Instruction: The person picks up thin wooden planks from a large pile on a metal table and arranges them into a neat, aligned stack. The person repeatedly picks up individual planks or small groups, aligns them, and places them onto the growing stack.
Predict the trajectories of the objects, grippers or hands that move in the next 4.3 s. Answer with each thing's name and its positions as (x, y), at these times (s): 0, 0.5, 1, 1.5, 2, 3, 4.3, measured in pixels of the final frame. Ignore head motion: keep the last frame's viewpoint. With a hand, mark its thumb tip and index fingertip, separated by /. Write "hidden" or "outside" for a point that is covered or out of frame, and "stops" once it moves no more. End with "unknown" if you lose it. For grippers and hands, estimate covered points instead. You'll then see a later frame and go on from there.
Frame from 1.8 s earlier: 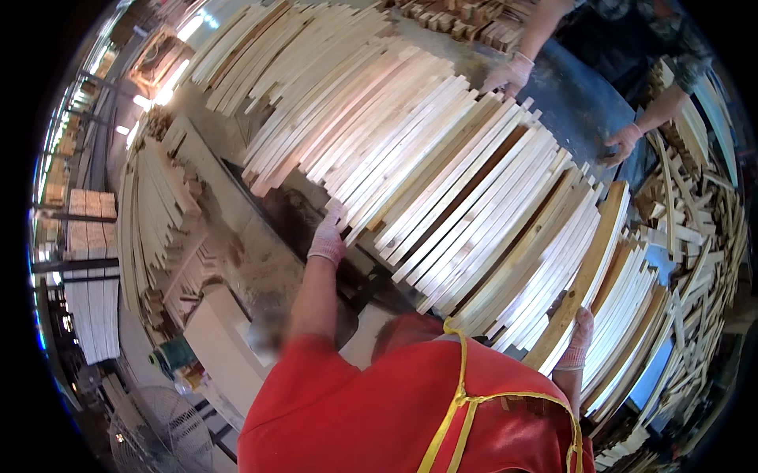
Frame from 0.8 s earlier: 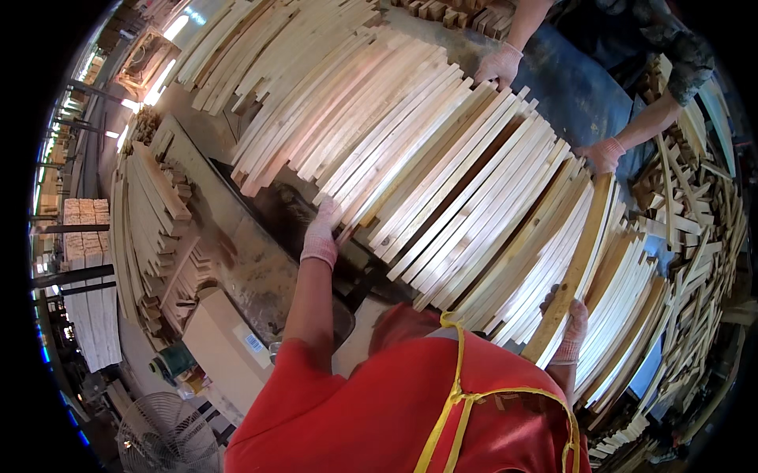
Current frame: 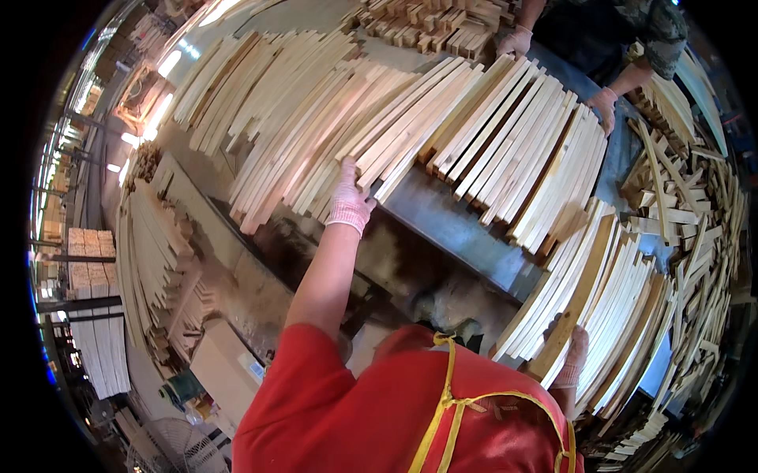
pair of curved wooden planks: (586, 298) (582, 305) (599, 321) (606, 416) (616, 440) (639, 363) (647, 345)
brown wooden plank: hidden (395, 107) (416, 96) (611, 305) (742, 327) hidden hidden
row of aligned wooden planks: (606, 310) (606, 310) (606, 310) (606, 310) (606, 310) (603, 323) (610, 327)
left hand: (349, 153)/(353, 169) (366, 92)/(366, 110) (402, 154)/(395, 136) (498, 359)/(498, 355) (675, 356)/(678, 332) (621, 371)/(623, 349) (636, 375)/(644, 347)
right hand: (581, 327)/(565, 315) (573, 335)/(560, 321) (577, 347)/(581, 326) (592, 425)/(601, 409) (598, 454)/(609, 437) (631, 381)/(642, 360) (631, 360)/(632, 345)

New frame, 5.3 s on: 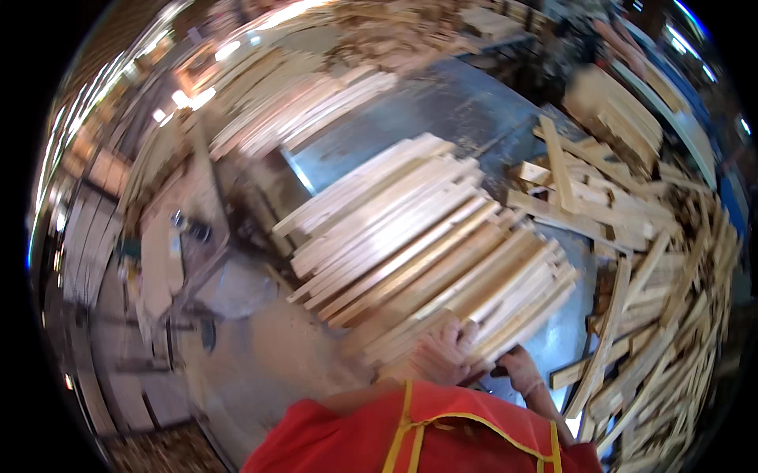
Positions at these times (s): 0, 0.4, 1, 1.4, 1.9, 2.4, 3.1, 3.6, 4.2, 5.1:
pair of curved wooden planks: (523, 319) (444, 257) (442, 233) (442, 233) (442, 233) hidden hidden hidden hidden hidden
row of aligned wooden planks: (420, 254) (378, 206) (371, 186) (358, 187) stops
flat wooden planks: hidden hidden (618, 298) (639, 275) (516, 287) (458, 251) (473, 271) hidden hidden hidden
thin wooden plank: hidden hidden (623, 364) (623, 364) (623, 364) (636, 355) (581, 365) (438, 269) (438, 269) hidden
thin wooden plank: hidden hidden hidden hidden (640, 374) (647, 371) (593, 382) (495, 314) (428, 277) (428, 277)
curved pale wooden plank: (625, 413) (625, 413) (625, 413) (625, 413) (625, 413) (625, 413) (625, 413) (625, 413) (630, 396) (581, 338)
left hand: (468, 365)/(472, 324) (383, 275)/(386, 233) (413, 283)/(421, 241) (481, 345)/(503, 312) (473, 316)/(473, 301) (413, 281)/(414, 250) (537, 386)/(539, 376) (453, 350)/(449, 324) (483, 366)/(504, 335) (555, 366)/(551, 355)
right hand: (498, 358)/(491, 350) (424, 288)/(422, 284) (589, 334)/(609, 329) (617, 281)/(638, 278) (515, 326)/(528, 313) (597, 381)/(621, 388) (569, 389)/(569, 377) (489, 360)/(494, 345) (587, 429)/(603, 430) (542, 378)/(535, 365)

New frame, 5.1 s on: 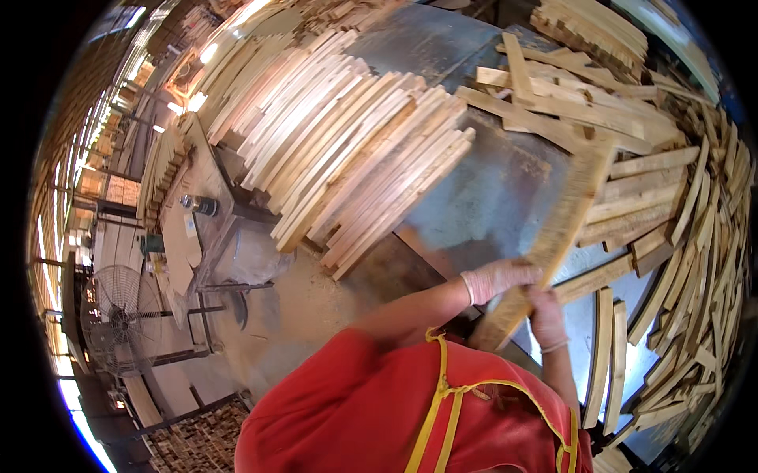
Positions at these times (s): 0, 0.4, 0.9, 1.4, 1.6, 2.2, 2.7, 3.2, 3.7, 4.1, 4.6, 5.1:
curved pale wooden plank: (559, 236) (437, 205) (441, 201) (441, 201) hidden hidden hidden hidden hidden hidden hidden hidden
flat wooden plank: (598, 355) (599, 352) (576, 346) (557, 247) (483, 215) (428, 204) hidden hidden hidden hidden hidden hidden
flat wooden plank: (617, 364) (617, 364) (617, 364) (617, 364) (613, 360) (508, 234) (436, 195) (437, 195) (437, 195) hidden hidden hidden
bark-edged wooden plank: (692, 195) (692, 195) (692, 195) (692, 195) (692, 195) (692, 195) (693, 192) (696, 187) (716, 212) hidden hidden hidden
broad wooden plank: hidden hidden hidden hidden hidden (704, 271) (704, 271) (704, 271) (657, 229) (575, 271) (528, 278) (458, 215)
long pale wooden plank: hidden hidden hidden hidden hidden hidden (724, 331) (724, 331) (724, 331) (724, 331) (567, 230) (575, 215)
left hand: (538, 273)/(539, 267) (430, 223)/(423, 195) (500, 304)/(504, 264) (557, 268)/(555, 253) (475, 222)/(473, 196) (481, 275)/(483, 236) (422, 238)/(421, 201) (410, 234)/(409, 200) (415, 234)/(413, 202) (460, 249)/(456, 222) (449, 310)/(457, 294) (412, 275)/(418, 248)
right hand: (530, 290)/(524, 279) (582, 335)/(608, 322) (566, 348)/(574, 344) (600, 320)/(622, 304) (603, 370)/(626, 362) (503, 239)/(511, 236) (657, 234)/(670, 244) (675, 220)/(671, 216) (582, 248)/(583, 217) (551, 273)/(548, 260) (592, 267)/(598, 250) (625, 261)/(630, 237)

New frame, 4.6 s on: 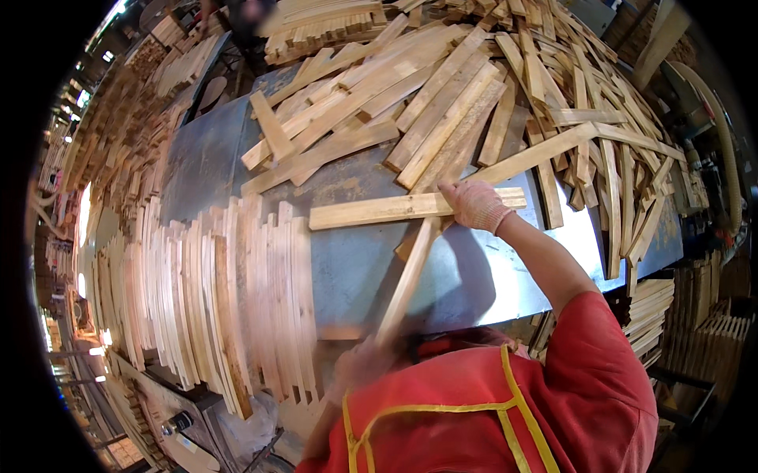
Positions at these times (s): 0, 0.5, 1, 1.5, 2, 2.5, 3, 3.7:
broad wooden plank: (400, 296) (315, 294) (315, 314) hidden hidden hidden hidden hidden
long pale wooden plank: (415, 207) (412, 188) (316, 258) (316, 292) (289, 297) hidden hidden hidden
tan wooden plank: hidden (430, 207) (453, 304) (464, 273) (310, 273) (313, 306) (313, 306) hidden
slightly curved wooden plank: (533, 156) (533, 156) (533, 156) (533, 156) (461, 147) (439, 205) (330, 303) (325, 290)
left hand: (382, 358)/(377, 341) (337, 356)/(318, 337) (377, 286)/(372, 280) (334, 317)/(307, 299) (317, 314)/(303, 312) (274, 333)/(256, 328) (247, 357)/(210, 344) (348, 339)/(322, 314)
right hand: (458, 217)/(452, 198) (483, 181)/(470, 158) (384, 328)/(376, 277) (478, 283)/(474, 263) (442, 169)/(432, 135) (422, 187)/(425, 187) (330, 295)/(337, 277) (443, 217)/(425, 200)

